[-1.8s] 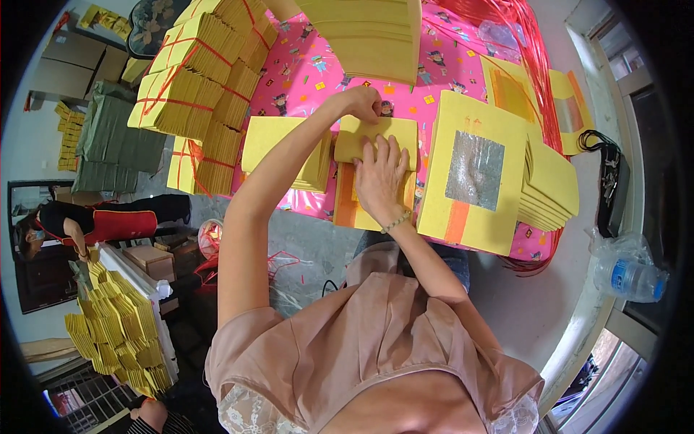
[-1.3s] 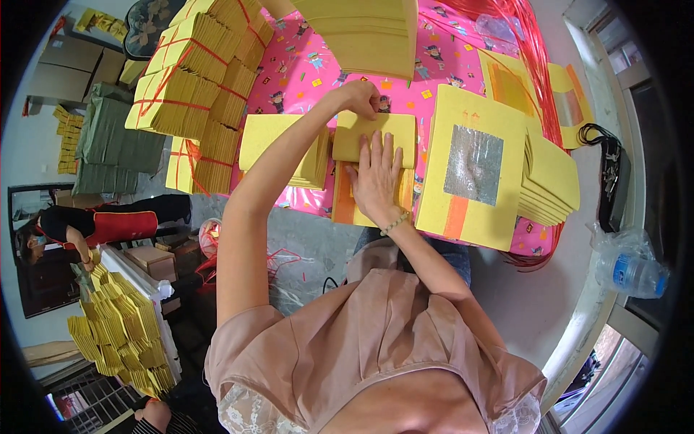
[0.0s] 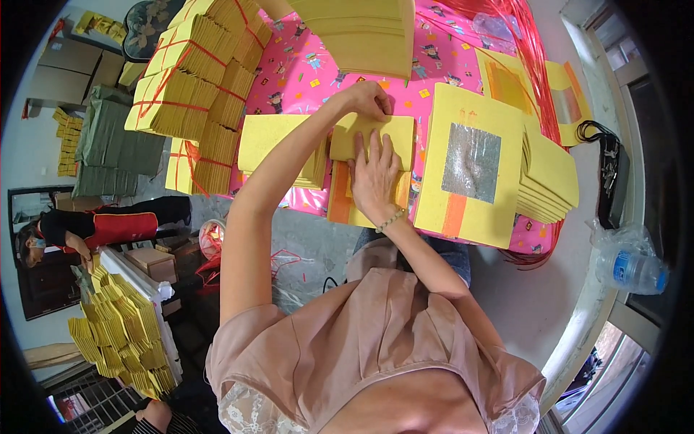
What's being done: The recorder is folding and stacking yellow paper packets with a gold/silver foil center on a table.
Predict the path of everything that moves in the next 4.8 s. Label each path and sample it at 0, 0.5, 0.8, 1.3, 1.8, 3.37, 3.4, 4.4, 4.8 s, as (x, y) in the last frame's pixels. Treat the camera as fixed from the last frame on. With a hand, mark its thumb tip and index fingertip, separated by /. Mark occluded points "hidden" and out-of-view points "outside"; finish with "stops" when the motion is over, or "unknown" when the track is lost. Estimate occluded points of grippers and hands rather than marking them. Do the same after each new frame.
folded yellow paper packet: (373, 139) (374, 140) (374, 140) (372, 140) (374, 142) (380, 134) (380, 132) (272, 152) (275, 148)
left hand: (382, 121)/(385, 115) (382, 121)/(386, 115) (384, 121)/(388, 114) (381, 120)/(385, 114) (383, 120)/(386, 113) (358, 146)/(354, 151) (359, 144)/(352, 148) (256, 167)/(251, 155) (261, 151)/(260, 151)
right hand: (357, 161)/(362, 135) (341, 177)/(355, 145) (340, 181)/(344, 151) unknown

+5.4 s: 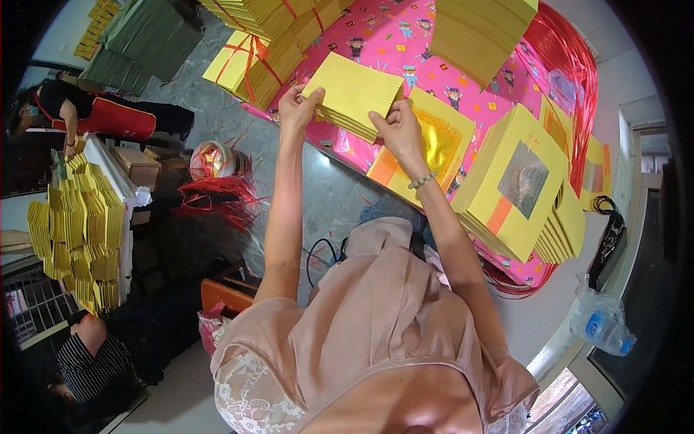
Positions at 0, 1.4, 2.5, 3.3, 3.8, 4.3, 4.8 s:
folded yellow paper packet: (354, 92) (380, 84) stops
yellow paper packet with gold foil: (426, 144) (426, 144) (420, 184) (532, 124) (560, 127) (575, 120) (568, 180)
left hand: (322, 90)/(314, 87) (365, 98)/(348, 66) (377, 181)/(391, 164) (477, 96)/(478, 79) (513, 120)/(514, 110) (527, 128)/(522, 108) (516, 186)/(518, 171)
right hand: (371, 114)/(385, 114) (403, 190)/(411, 167) (409, 224)/(413, 199) (533, 144)/(525, 130) (558, 164)/(553, 147) (569, 175)/(571, 155) (571, 197)/(560, 163)

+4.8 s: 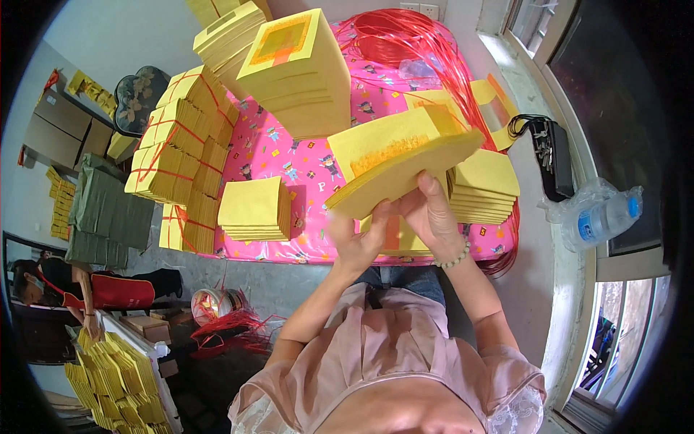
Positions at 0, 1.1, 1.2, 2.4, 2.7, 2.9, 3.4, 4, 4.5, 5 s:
yellow paper packet with gold foil: (401, 165) (386, 191) (385, 191) (396, 181) (393, 178) (393, 180) (378, 203) (333, 230) (299, 250) (265, 249)
left hand: (383, 203)/(373, 192) (380, 183)/(375, 167) (381, 182)/(376, 164) (380, 154)/(387, 142) (381, 152)/(385, 140) (378, 158)/(378, 142) (358, 185)/(356, 164) (316, 207)/(317, 189) (281, 238)/(278, 217) (250, 243)/(242, 223)
right hand: (424, 172)/(407, 152) (391, 205)/(397, 164) (391, 202)/(399, 162) (406, 170)/(403, 151) (406, 166)/(403, 147) (404, 170)/(402, 149) (408, 155)/(394, 153) (358, 198)/(355, 206) (331, 250)/(337, 251) (320, 266)/(324, 266)

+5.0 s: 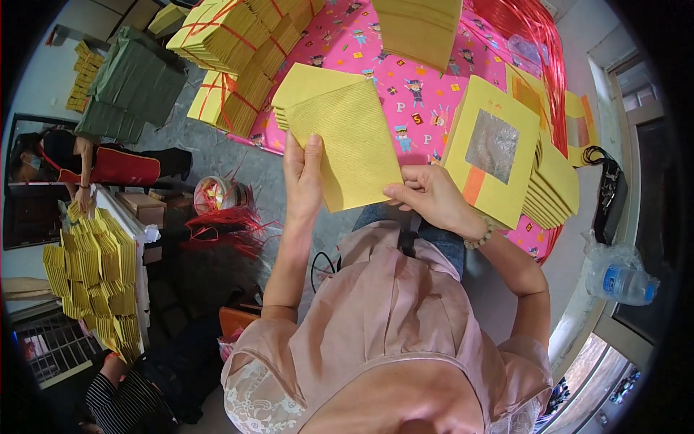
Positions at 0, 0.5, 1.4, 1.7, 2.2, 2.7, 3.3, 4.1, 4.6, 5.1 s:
yellow paper packet with gold foil: (347, 145) (354, 178) (313, 87) (320, 97) (319, 98) (328, 101) stops
left hand: (317, 135)/(311, 110) (330, 161)/(327, 133) (296, 70)/(287, 57) (306, 81)/(296, 71) (305, 81)/(294, 68) (337, 109)/(326, 82) (332, 102)/(318, 79) outside outside outside
right hand: (385, 190)/(385, 191) (383, 145)/(377, 146) (341, 99)/(343, 110) (346, 110)/(351, 122) (345, 115)/(353, 130) (344, 125)/(353, 139) outside outside outside outside

